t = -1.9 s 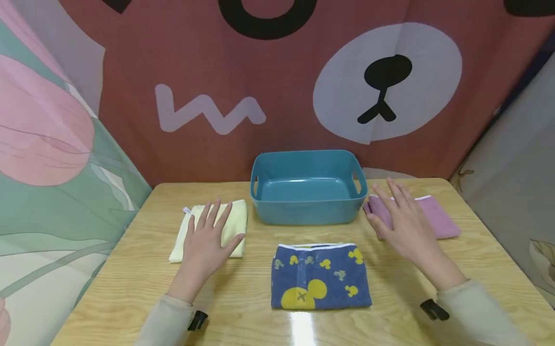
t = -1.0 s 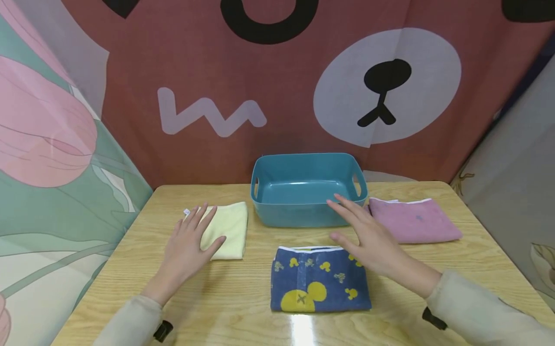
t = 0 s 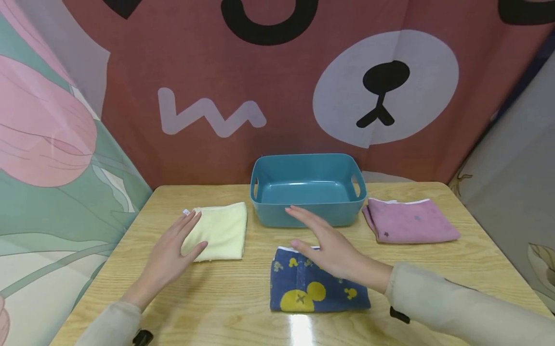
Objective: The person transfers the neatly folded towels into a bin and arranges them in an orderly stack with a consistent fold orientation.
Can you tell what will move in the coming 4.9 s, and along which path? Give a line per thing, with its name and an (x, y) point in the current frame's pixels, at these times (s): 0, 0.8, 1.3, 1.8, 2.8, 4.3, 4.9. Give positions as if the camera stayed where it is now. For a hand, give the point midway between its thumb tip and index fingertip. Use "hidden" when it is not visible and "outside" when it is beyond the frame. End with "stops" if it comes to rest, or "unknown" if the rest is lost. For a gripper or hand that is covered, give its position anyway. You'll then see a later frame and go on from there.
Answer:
left hand: (205, 228) (192, 232) (185, 228) (182, 224) (182, 221) (184, 229) (187, 235)
right hand: (290, 226) (260, 226) (247, 217) (240, 212) (234, 215) (243, 222) (247, 229)

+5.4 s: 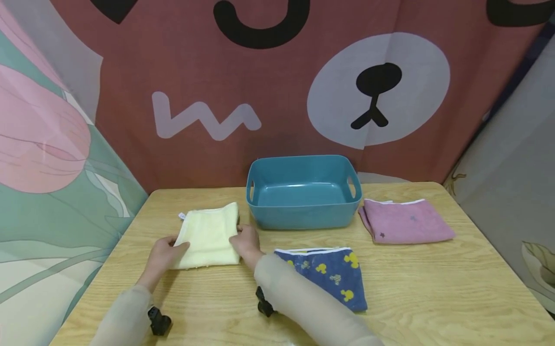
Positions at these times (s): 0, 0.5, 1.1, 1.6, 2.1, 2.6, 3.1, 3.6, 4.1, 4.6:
pale yellow folded towel: (208, 237) (206, 238) (203, 242) (203, 244) (205, 244) (211, 247) (218, 250) (233, 250) (249, 247) (265, 246)
left hand: (184, 241) (184, 241) (181, 242) (181, 243) (180, 244) (185, 246) (193, 248) (206, 249) (222, 246) (238, 245)
right hand: (237, 233) (234, 232) (229, 234) (229, 234) (232, 234) (238, 237) (250, 240) (266, 242) (283, 242) (299, 242)

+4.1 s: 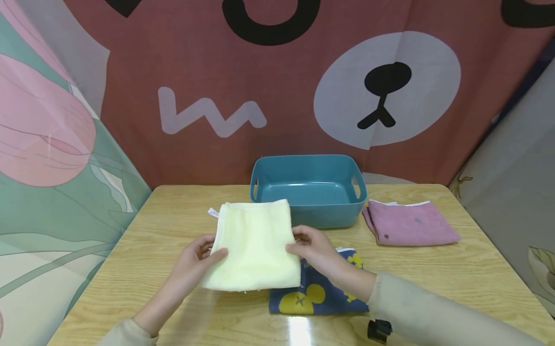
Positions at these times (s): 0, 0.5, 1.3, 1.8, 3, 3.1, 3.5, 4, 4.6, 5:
pale yellow folded towel: (254, 246) (270, 245) (289, 245) (298, 243) (309, 227) (309, 225) (310, 219) (308, 208) (309, 194) (309, 187)
left hand: (226, 244) (241, 243) (260, 244) (271, 242) (280, 226) (280, 224) (279, 218) (278, 207) (279, 196) (281, 187)
right hand: (288, 242) (304, 242) (321, 243) (330, 241) (341, 224) (342, 222) (342, 215) (341, 201) (341, 189) (342, 180)

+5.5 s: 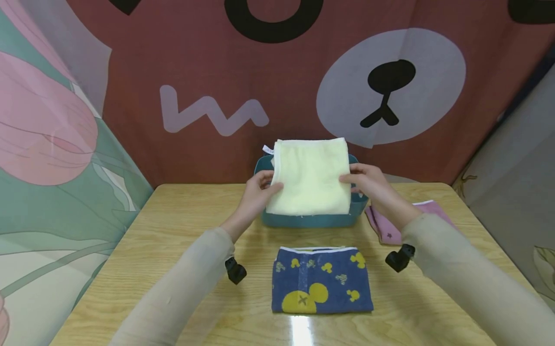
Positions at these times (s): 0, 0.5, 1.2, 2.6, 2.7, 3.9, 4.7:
pale yellow folded towel: (310, 177) (309, 171) (307, 165) (307, 177) (308, 178) (310, 182) (307, 193)
left hand: (283, 179) (282, 172) (280, 166) (281, 178) (281, 179) (284, 183) (285, 184)
right hand: (342, 172) (340, 165) (338, 159) (335, 175) (335, 176) (336, 178) (342, 174)

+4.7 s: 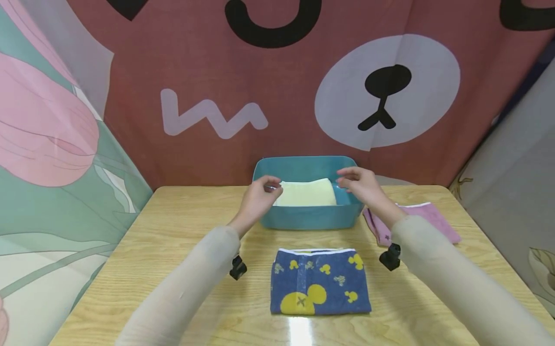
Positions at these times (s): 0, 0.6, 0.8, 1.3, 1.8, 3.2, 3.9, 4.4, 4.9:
left hand: (284, 185) (291, 196) (291, 202) (288, 219) (287, 235) (280, 264) (279, 273) (279, 276) (279, 279)
right hand: (340, 176) (345, 182) (348, 188) (353, 203) (354, 219) (369, 254) (370, 268) (371, 273) (364, 276)

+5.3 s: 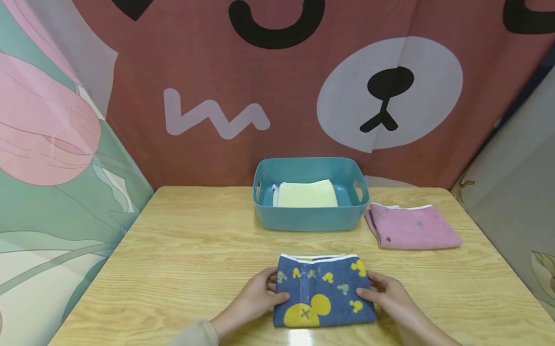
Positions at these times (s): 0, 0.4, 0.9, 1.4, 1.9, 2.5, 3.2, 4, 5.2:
blue towel with yellow mouse pattern: (323, 291) (323, 291) (324, 291) (325, 289) (325, 283) (324, 275) (322, 263) (317, 245) (316, 221)
left hand: (286, 283) (288, 281) (290, 280) (290, 278) (291, 273) (289, 264) (286, 251) (279, 234) (278, 210)
right hand: (364, 281) (365, 282) (363, 282) (363, 279) (365, 273) (366, 264) (366, 252) (361, 237) (360, 211)

